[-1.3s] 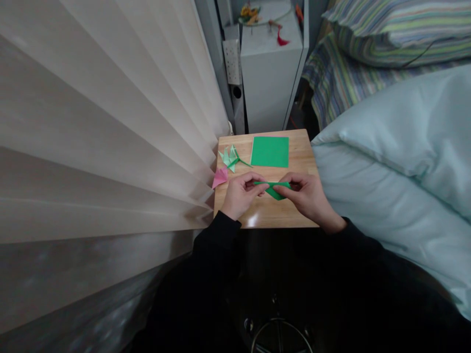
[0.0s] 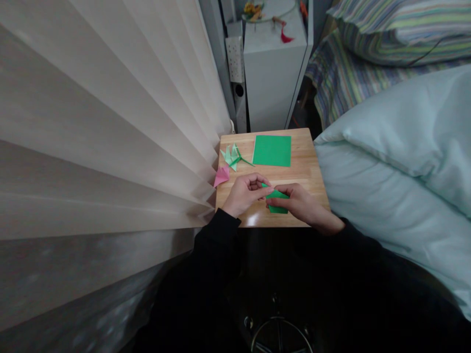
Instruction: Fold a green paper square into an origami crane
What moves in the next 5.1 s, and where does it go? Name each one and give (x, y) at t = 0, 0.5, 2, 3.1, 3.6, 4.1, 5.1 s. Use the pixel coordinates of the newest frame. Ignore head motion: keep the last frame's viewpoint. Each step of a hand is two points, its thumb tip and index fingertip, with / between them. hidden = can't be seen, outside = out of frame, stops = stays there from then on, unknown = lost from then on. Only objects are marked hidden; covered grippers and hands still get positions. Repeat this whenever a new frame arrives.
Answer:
partly folded green origami paper: (277, 200) (275, 194) (269, 179) (269, 183) (263, 185) (262, 189) (278, 191)
left hand: (278, 191)/(270, 188) (275, 186)/(266, 191) (274, 184)/(265, 180) (260, 174)/(275, 187) (275, 184)/(273, 186) (266, 175)/(262, 180) (282, 192)/(281, 197)
right hand: (265, 201)/(269, 204) (265, 210)/(267, 203) (272, 184)/(281, 195) (261, 198)/(265, 203) (262, 198)/(266, 204) (261, 199)/(269, 209) (282, 172)/(285, 189)

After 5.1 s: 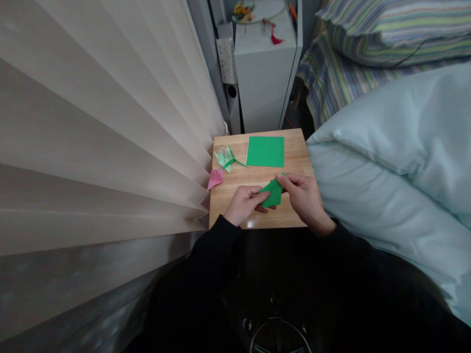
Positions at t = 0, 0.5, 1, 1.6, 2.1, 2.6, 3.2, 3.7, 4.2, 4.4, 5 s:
partly folded green origami paper: (272, 193) (267, 181) (264, 177) (262, 186) (264, 186) (266, 184) (265, 185) (263, 183) (266, 183) (267, 183) (270, 187)
left hand: (275, 193)/(275, 198) (273, 191)/(268, 190) (269, 187)/(265, 184) (267, 186)/(263, 181) (263, 181)/(254, 171) (266, 188)/(264, 179) (266, 186)/(265, 184) (264, 185)/(260, 182) (265, 186)/(263, 185) (266, 186)/(261, 189) (270, 185)/(260, 199)
right hand: (275, 174)/(278, 191) (274, 175)/(274, 178) (273, 183)/(270, 185) (269, 188)/(267, 190) (269, 189)/(267, 186) (270, 187)/(265, 183) (269, 185)/(267, 188) (266, 186)/(266, 184) (265, 187)/(269, 189) (266, 187)/(270, 190) (272, 179)/(277, 188)

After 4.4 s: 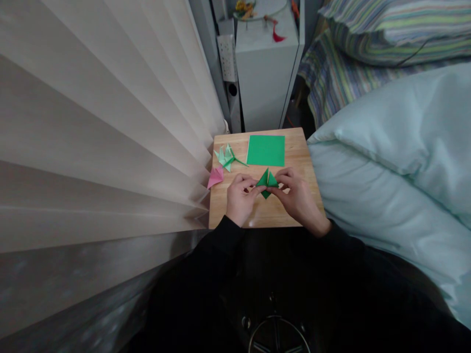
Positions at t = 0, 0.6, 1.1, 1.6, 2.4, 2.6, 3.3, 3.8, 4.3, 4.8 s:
partly folded green origami paper: (267, 182) (270, 186) (265, 180) (263, 185) (261, 195) (259, 195) (260, 198) (256, 199) (251, 185) (253, 182)
left hand: (266, 185)/(262, 188) (271, 184)/(260, 198) (264, 178)/(269, 182) (262, 179)/(263, 184) (262, 179)/(265, 182) (262, 179)/(263, 182) (261, 176)/(259, 183) (254, 174)/(250, 185) (236, 166)/(242, 174) (255, 175)/(259, 178)
right hand: (266, 186)/(270, 189) (272, 178)/(277, 187) (275, 183)/(272, 186) (269, 182)/(273, 177) (264, 187)/(264, 196) (261, 189)/(262, 197) (255, 198)/(260, 193) (253, 205)/(256, 207) (260, 197)/(264, 201) (274, 192)/(262, 195)

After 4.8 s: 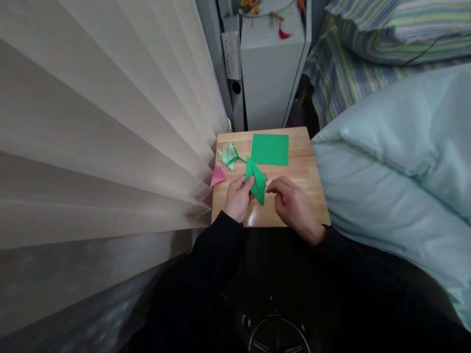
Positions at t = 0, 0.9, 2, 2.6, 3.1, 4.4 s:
partly folded green origami paper: (257, 181) (272, 176) (272, 201) (269, 201) (269, 189) (271, 189)
left hand: (259, 174)/(262, 177) (261, 179)/(253, 177) (270, 182)/(265, 190) (264, 177)/(259, 185) (272, 186)/(262, 197) (264, 181)/(266, 189)
right hand: (278, 192)/(266, 194) (275, 180)/(278, 179) (269, 188)/(269, 197) (267, 189)/(273, 202) (268, 187)/(273, 194) (272, 184)/(277, 182)

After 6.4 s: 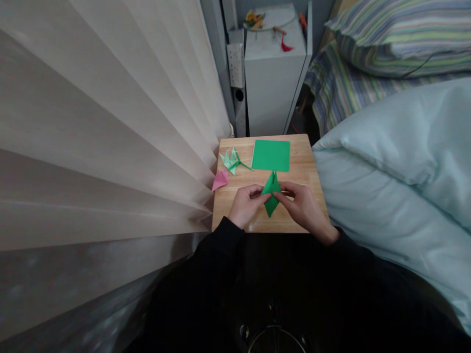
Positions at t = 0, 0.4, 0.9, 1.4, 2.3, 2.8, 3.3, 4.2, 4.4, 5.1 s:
partly folded green origami paper: (272, 193) (270, 192) (270, 198) (271, 200) (286, 202) (277, 189) (271, 190) (272, 191) (272, 192) (272, 186)
left hand: (275, 196)/(271, 194) (274, 193)/(269, 196) (274, 196)/(268, 193) (280, 200)/(265, 197) (292, 200)/(285, 199) (280, 186)/(274, 184) (276, 196)/(265, 179) (271, 190)/(266, 179) (271, 191)/(271, 187) (274, 186)/(269, 193)
right hand: (273, 193)/(271, 195) (273, 193)/(270, 195) (271, 195)/(276, 200) (274, 200)/(275, 195) (287, 204)/(289, 188) (282, 190)/(285, 189) (280, 194)/(278, 197) (278, 198)/(275, 198) (277, 197)/(276, 194) (273, 197)/(278, 196)

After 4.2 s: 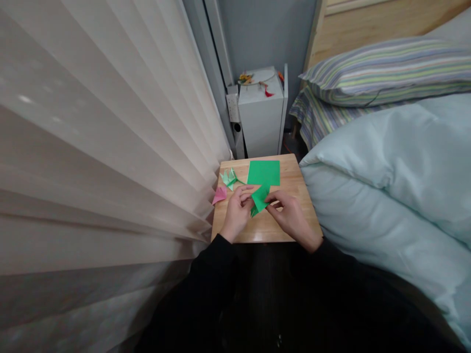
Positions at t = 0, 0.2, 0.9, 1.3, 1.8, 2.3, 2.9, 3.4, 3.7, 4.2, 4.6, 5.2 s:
partly folded green origami paper: (261, 199) (261, 200) (260, 195) (254, 193) (252, 194) (266, 197) (266, 199) (259, 196) (255, 196) (259, 203) (266, 204) (265, 202)
left hand: (259, 198)/(255, 190) (260, 199)/(260, 196) (260, 194)/(259, 201) (255, 192)/(256, 197) (255, 197)/(254, 195) (262, 204)/(262, 194) (257, 196)/(262, 199) (258, 195)/(255, 200) (255, 193)/(254, 193) (264, 203)/(260, 200) (251, 193)/(253, 194) (265, 207)/(261, 195)
right hand: (266, 204)/(264, 205) (265, 203)/(264, 201) (261, 204)/(267, 204) (265, 206)/(263, 207) (261, 210)/(256, 209) (281, 193)/(274, 195) (273, 197)/(271, 195) (271, 202)/(268, 204) (267, 206)/(260, 209) (261, 205)/(267, 196) (273, 205)/(269, 206) (264, 203)/(275, 179)

